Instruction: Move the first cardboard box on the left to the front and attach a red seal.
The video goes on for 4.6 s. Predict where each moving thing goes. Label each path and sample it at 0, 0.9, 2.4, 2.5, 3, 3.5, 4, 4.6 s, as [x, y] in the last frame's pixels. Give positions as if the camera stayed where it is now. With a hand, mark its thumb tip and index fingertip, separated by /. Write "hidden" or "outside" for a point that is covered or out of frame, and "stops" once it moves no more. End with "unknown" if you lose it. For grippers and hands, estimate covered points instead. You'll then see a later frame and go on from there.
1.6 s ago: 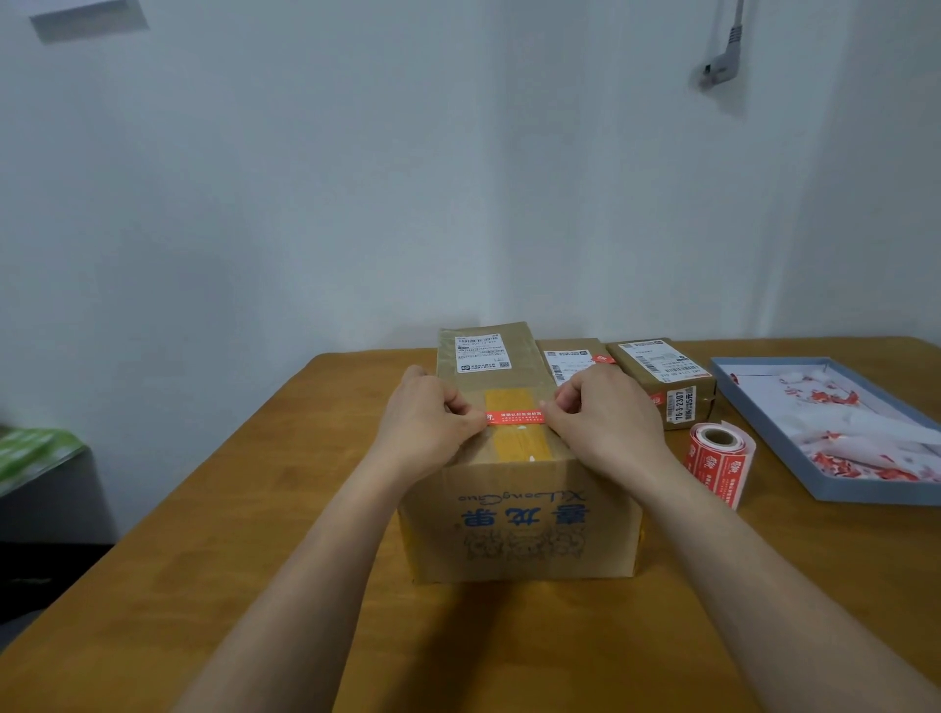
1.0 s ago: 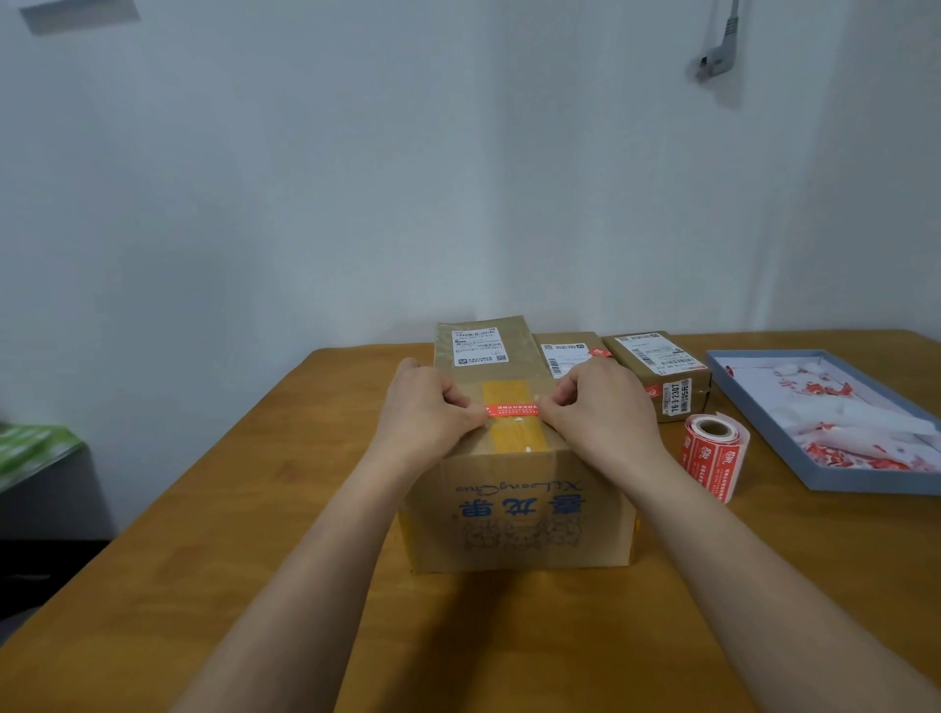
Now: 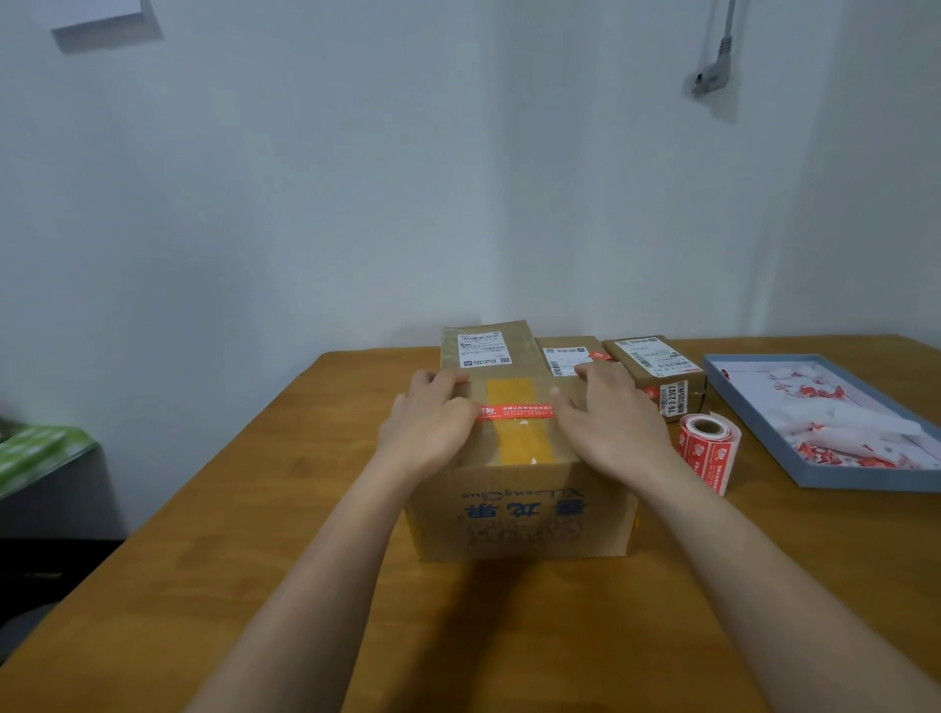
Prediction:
left hand: [468, 394]/[468, 363] [500, 411]/[468, 366] [453, 395]/[482, 396] [454, 395]/[478, 398] [474, 439]/[507, 412] [487, 447]/[498, 419] [502, 447]/[507, 403] [493, 397]/[478, 356]
right hand: [551, 386]/[577, 363] [515, 418]/[570, 361] [580, 393]/[545, 399] [575, 399]/[550, 398] [516, 440]/[503, 415] [508, 446]/[501, 417] [520, 418]/[516, 414] [589, 412]/[585, 360]

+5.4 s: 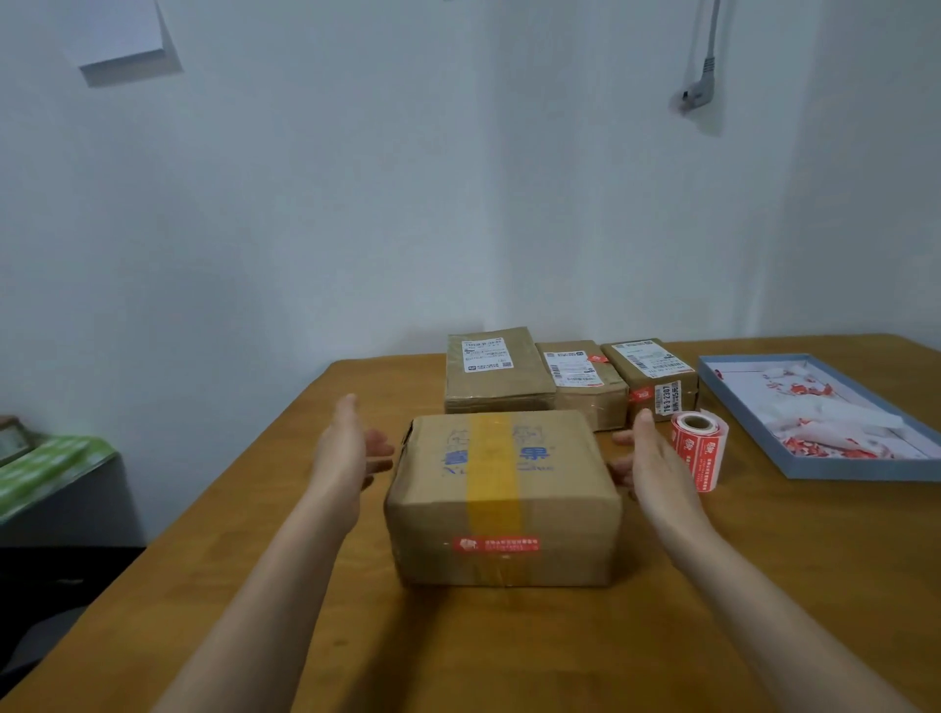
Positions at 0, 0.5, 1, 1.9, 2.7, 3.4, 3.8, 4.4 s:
cardboard box with yellow tape: [503, 497] [462, 508] [395, 500] [314, 466] [340, 463] [352, 499] [355, 455] [420, 445]
red seal sticker: [497, 544] [448, 552] [408, 534] [335, 430] [358, 426] hidden hidden hidden
left hand: [352, 397]/[389, 437] [382, 439]/[377, 414] [302, 453]/[298, 426] [304, 405]/[301, 399] [321, 391]/[320, 397] [404, 438]/[349, 430] [365, 389]/[326, 368] [332, 331]/[374, 373]
right hand: [644, 404]/[607, 428] [593, 437]/[571, 459] [566, 470]/[549, 494] [565, 488]/[552, 506] [444, 510]/[439, 495] [448, 499]/[447, 487] [459, 482]/[455, 463] [530, 433]/[495, 421]

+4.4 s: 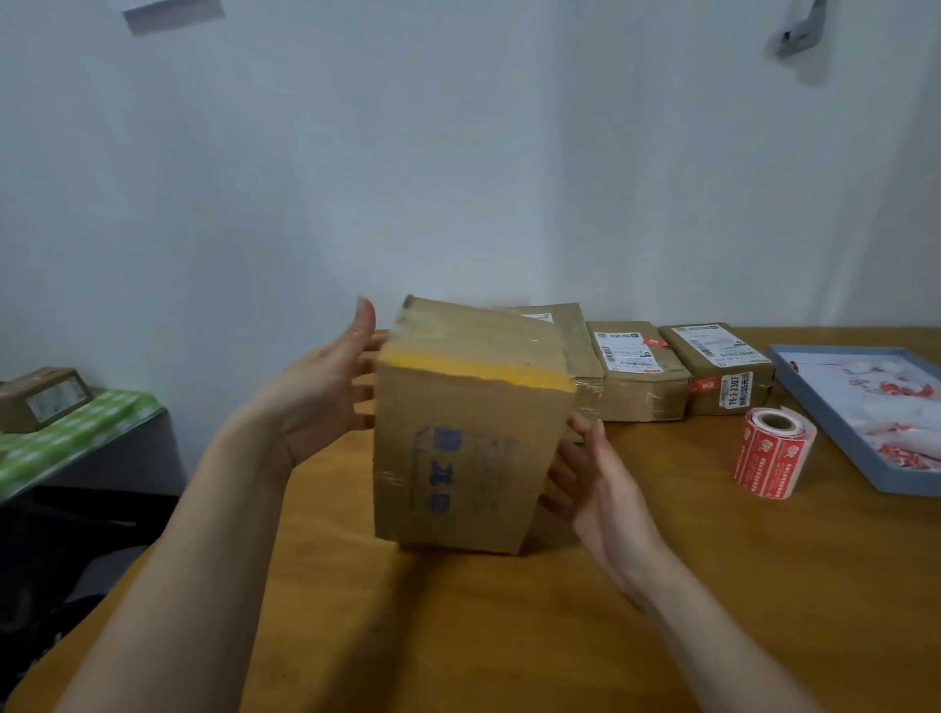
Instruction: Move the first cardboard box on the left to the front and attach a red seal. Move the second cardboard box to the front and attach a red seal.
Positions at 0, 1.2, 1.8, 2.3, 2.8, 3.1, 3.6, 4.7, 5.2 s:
cardboard box with yellow tape: [468, 429] [411, 432] [437, 379] [418, 368] stops
large cardboard box with clear tape: [570, 353] [570, 353] [570, 353] [570, 353] [570, 353] [543, 393] [569, 441] [622, 467] [616, 485]
red seal sticker: [496, 413] [496, 413] [496, 413] [496, 413] [496, 413] [499, 421] [521, 474] [649, 502] [680, 521]
left hand: [380, 300]/[421, 349] [386, 396]/[352, 413] [415, 409]/[361, 384] [461, 427]/[450, 420] [506, 438]/[477, 400] [497, 436]/[477, 409] [509, 464]/[502, 449] [511, 461]/[511, 395] [513, 446]/[523, 416]
right hand: [591, 425]/[549, 408] [476, 506]/[478, 444] [580, 456]/[585, 421] [591, 446]/[617, 418] [575, 434]/[612, 392] [587, 432]/[620, 396] [637, 468]/[645, 431] [704, 453]/[714, 427] [721, 458]/[699, 433]

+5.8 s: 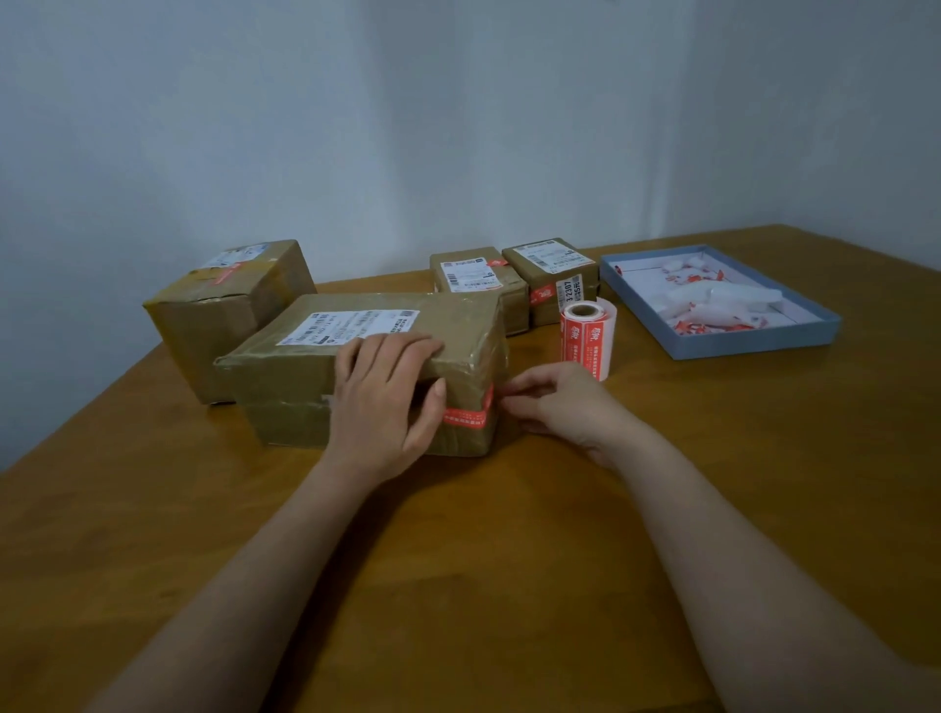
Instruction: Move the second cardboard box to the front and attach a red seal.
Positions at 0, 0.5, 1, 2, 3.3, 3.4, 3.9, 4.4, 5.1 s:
large cardboard box with clear tape: [375, 368] [373, 373] [370, 372] [367, 373] [356, 370] stops
red seal sticker: [473, 419] [475, 417] [474, 417] [479, 409] [491, 388] [491, 389] [497, 397] [464, 397] [445, 393]
left hand: [442, 374]/[435, 348] [441, 383]/[431, 337] [440, 388]/[435, 346] [436, 394]/[430, 351] [411, 409]/[437, 333] [411, 409]/[437, 332] [411, 409]/[437, 333] [318, 390]/[278, 343] [269, 404]/[222, 375]
right hand: [503, 405]/[495, 390] [494, 398]/[494, 391] [498, 392]/[497, 396] [499, 399]/[497, 398] [515, 400]/[523, 398] [515, 401]/[522, 399] [520, 400]/[533, 399] [477, 403]/[479, 401] [466, 401]/[457, 400]

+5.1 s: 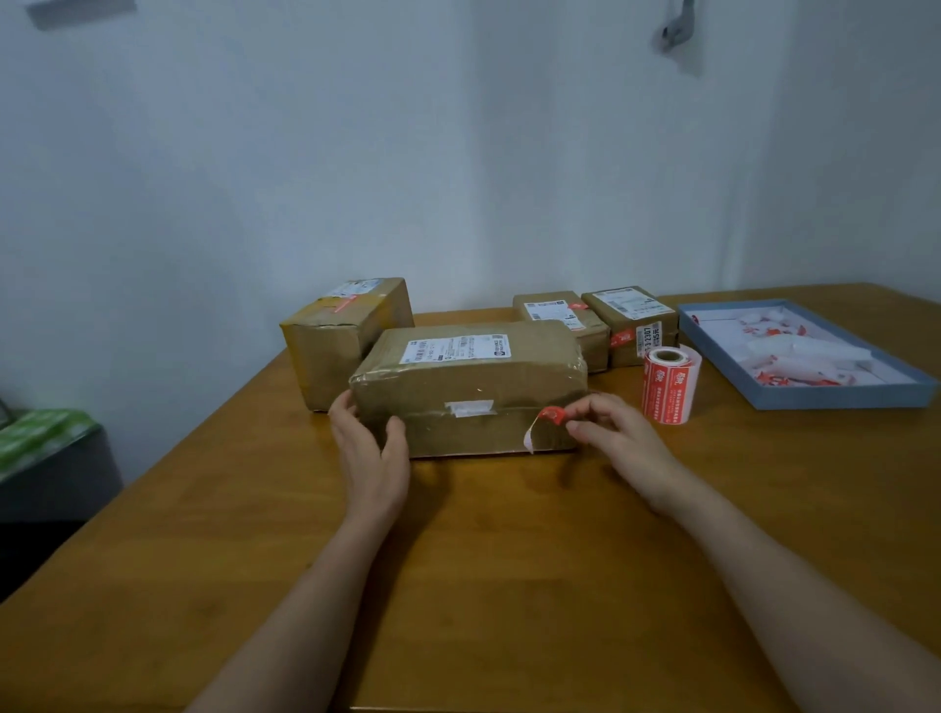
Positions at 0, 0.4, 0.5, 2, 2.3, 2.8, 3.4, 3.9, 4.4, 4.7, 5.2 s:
large cardboard box with clear tape: [469, 387] [485, 363] [493, 386] [504, 418] stops
red seal sticker: [544, 418] [572, 362] [588, 345] [484, 312] [492, 335] [491, 343] stops
left hand: [393, 414]/[357, 387] [375, 345]/[347, 317] [378, 335]/[357, 315] [458, 304]/[449, 314] [467, 321]/[454, 353] [464, 330]/[450, 336] [463, 335]/[454, 354] [464, 339]/[458, 357] [465, 342]/[451, 334] [439, 346]/[470, 324] [425, 352]/[461, 316]
right hand: [563, 427]/[555, 425] [571, 330]/[570, 362] [590, 305]/[577, 336] [506, 281]/[537, 320] [508, 311]/[530, 338] [505, 322]/[534, 348] [504, 330]/[534, 352] [507, 333]/[535, 350] [505, 333]/[531, 316] [544, 323]/[516, 311] [541, 332]/[511, 323]

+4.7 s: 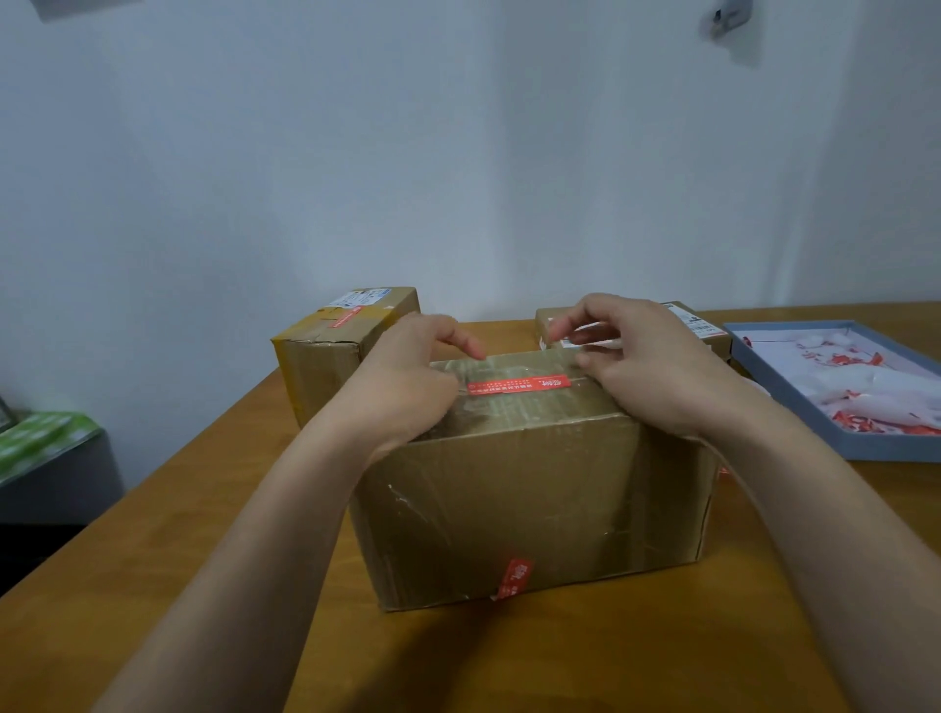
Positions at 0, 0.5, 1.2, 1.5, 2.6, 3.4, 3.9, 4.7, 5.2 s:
red seal sticker: [519, 385] [519, 385] [519, 385] [519, 385] [519, 385] [519, 385] [519, 394] [521, 388] [525, 362]
left hand: [450, 379]/[490, 354] [432, 390]/[479, 346] [433, 364]/[450, 353] [485, 385]/[457, 362] [522, 434]/[487, 357] [533, 445]/[488, 386] [554, 501]/[521, 375] [445, 412]/[409, 338] [426, 452]/[358, 406]
right hand: [582, 355]/[547, 339] [579, 368]/[542, 356] [601, 341]/[574, 341] [618, 340]/[579, 341] [572, 366]/[538, 373] [585, 357]/[559, 358] [548, 386]/[545, 415] [635, 431]/[660, 334] [697, 419]/[730, 391]

